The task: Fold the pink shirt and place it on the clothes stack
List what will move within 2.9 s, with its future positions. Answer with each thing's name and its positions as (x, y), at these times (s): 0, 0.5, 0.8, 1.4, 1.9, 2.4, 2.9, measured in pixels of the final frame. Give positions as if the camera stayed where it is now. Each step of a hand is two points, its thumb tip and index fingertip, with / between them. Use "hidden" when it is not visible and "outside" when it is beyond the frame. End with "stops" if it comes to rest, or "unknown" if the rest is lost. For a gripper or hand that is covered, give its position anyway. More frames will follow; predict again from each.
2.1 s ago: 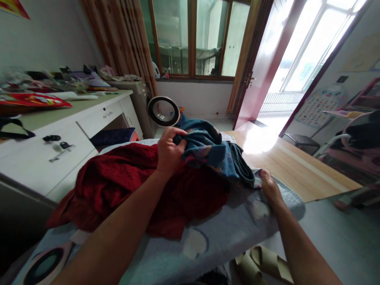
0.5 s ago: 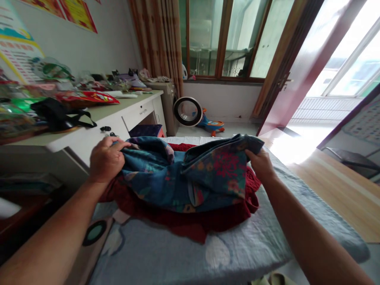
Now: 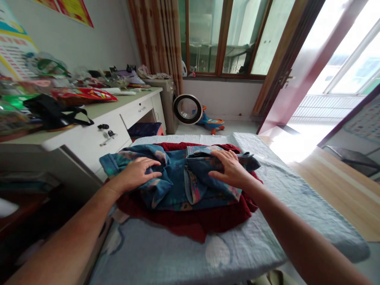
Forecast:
blue floral denim shirt: (181, 178) (184, 177) (185, 176) (183, 178) (186, 181) (186, 178) (189, 178)
left hand: (159, 174)/(160, 166) (151, 185)/(161, 172) (178, 182)/(175, 163) (184, 209)/(194, 210) (162, 212)/(170, 184) (156, 205)/(158, 181) (137, 164)/(133, 156)
right hand: (214, 169)/(211, 157) (272, 174)/(270, 170) (223, 165)/(219, 152) (215, 159)/(214, 144) (221, 179)/(216, 176) unknown

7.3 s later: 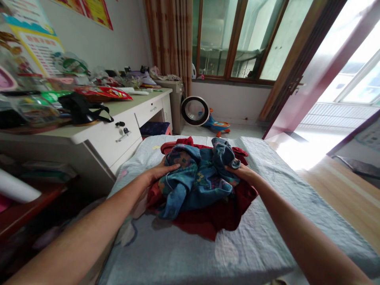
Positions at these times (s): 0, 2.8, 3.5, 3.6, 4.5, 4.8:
blue floral denim shirt: (197, 177) (142, 150) (138, 158) (140, 157) (156, 149) (156, 149)
dark red garment: (202, 217) (179, 160) (185, 151) (185, 151) (184, 147) (183, 143)
left hand: (180, 165)/(176, 155) (153, 172)/(149, 155) (202, 191)/(200, 177) (205, 190)/(202, 178) (200, 156)/(199, 150) (192, 152)/(194, 148)

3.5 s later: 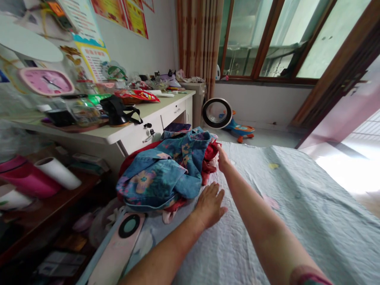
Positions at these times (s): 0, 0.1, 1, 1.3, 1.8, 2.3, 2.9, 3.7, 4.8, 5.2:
blue floral denim shirt: (166, 170) (168, 169) (183, 158) stops
dark red garment: (208, 158) (208, 158) (206, 153) (205, 148) (200, 144) (195, 141) (195, 144) (197, 144) (197, 142) (193, 140)
left hand: (226, 208)/(224, 190) (229, 208)/(226, 191) (223, 164)/(222, 157) (214, 159)/(216, 154) (206, 153)/(209, 151) (206, 152)/(205, 150) (208, 155)/(205, 151) (216, 154)/(211, 150) (207, 150)/(201, 146) (199, 147)/(192, 145)

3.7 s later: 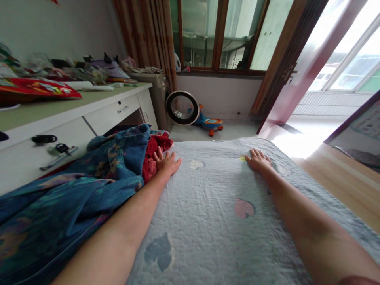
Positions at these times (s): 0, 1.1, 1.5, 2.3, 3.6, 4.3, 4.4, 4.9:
blue floral denim shirt: (80, 194) (80, 194) (80, 194) (80, 194) (80, 194) (80, 194) (80, 194) (56, 196)
dark red garment: (154, 150) (149, 149) (142, 148) (119, 174) stops
left hand: (181, 158)/(175, 155) (169, 155)/(162, 152) (158, 154)/(149, 152) (138, 180)/(142, 173) (168, 225)/(163, 205) (96, 254)/(108, 232) (66, 264)/(80, 235) outside
right hand: (247, 156)/(251, 150) (208, 163)/(212, 156) (208, 163)/(212, 156) (208, 163)/(212, 157) (215, 236)/(213, 212) (219, 237)/(218, 214) stops

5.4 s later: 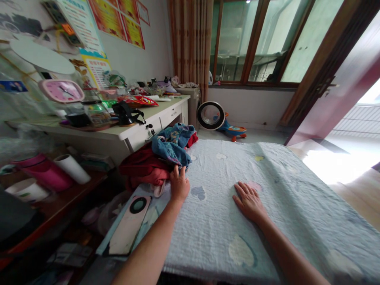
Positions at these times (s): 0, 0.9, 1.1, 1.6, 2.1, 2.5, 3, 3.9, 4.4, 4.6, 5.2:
blue floral denim shirt: (173, 146) (170, 144) (174, 143) (203, 151) (211, 165) (209, 164) (214, 167) (212, 167) (213, 172) (211, 173) (217, 171)
dark red garment: (147, 166) (147, 166) (139, 163) (146, 159) (159, 157) stops
left hand: (185, 178)/(186, 167) (170, 172)/(163, 160) (169, 165)/(160, 154) (171, 172)/(167, 160) (186, 174)/(185, 164) (208, 182)/(205, 173) (199, 177)/(200, 175) (199, 176)/(202, 171) (195, 172)/(197, 170) (203, 176)/(204, 177) (189, 176)/(191, 174)

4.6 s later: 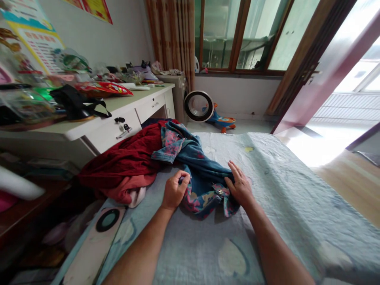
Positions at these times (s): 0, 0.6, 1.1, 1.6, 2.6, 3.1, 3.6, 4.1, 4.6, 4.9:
blue floral denim shirt: (199, 170) (205, 168) (206, 178) (208, 183) (217, 190) stops
dark red garment: (125, 160) (125, 160) (125, 160) (125, 160) (125, 160) (125, 160) (125, 160) (141, 153) (144, 148) (136, 148)
left hand: (187, 176)/(189, 177) (171, 177)/(174, 175) (191, 176)/(190, 182) (194, 188)/(194, 180) (192, 188)/(194, 186) (193, 183)/(193, 177) (193, 170)/(192, 161) (182, 151)/(183, 150) (148, 124)/(142, 118) (181, 155)/(179, 149)
right hand: (229, 177)/(228, 164) (242, 170)/(241, 179) (236, 180)/(232, 165) (229, 177)/(225, 179) (242, 176)/(240, 162) (228, 170)/(224, 160) (247, 163)/(249, 160) (253, 165)/(255, 161) (251, 164)/(254, 161) (250, 164)/(253, 161)

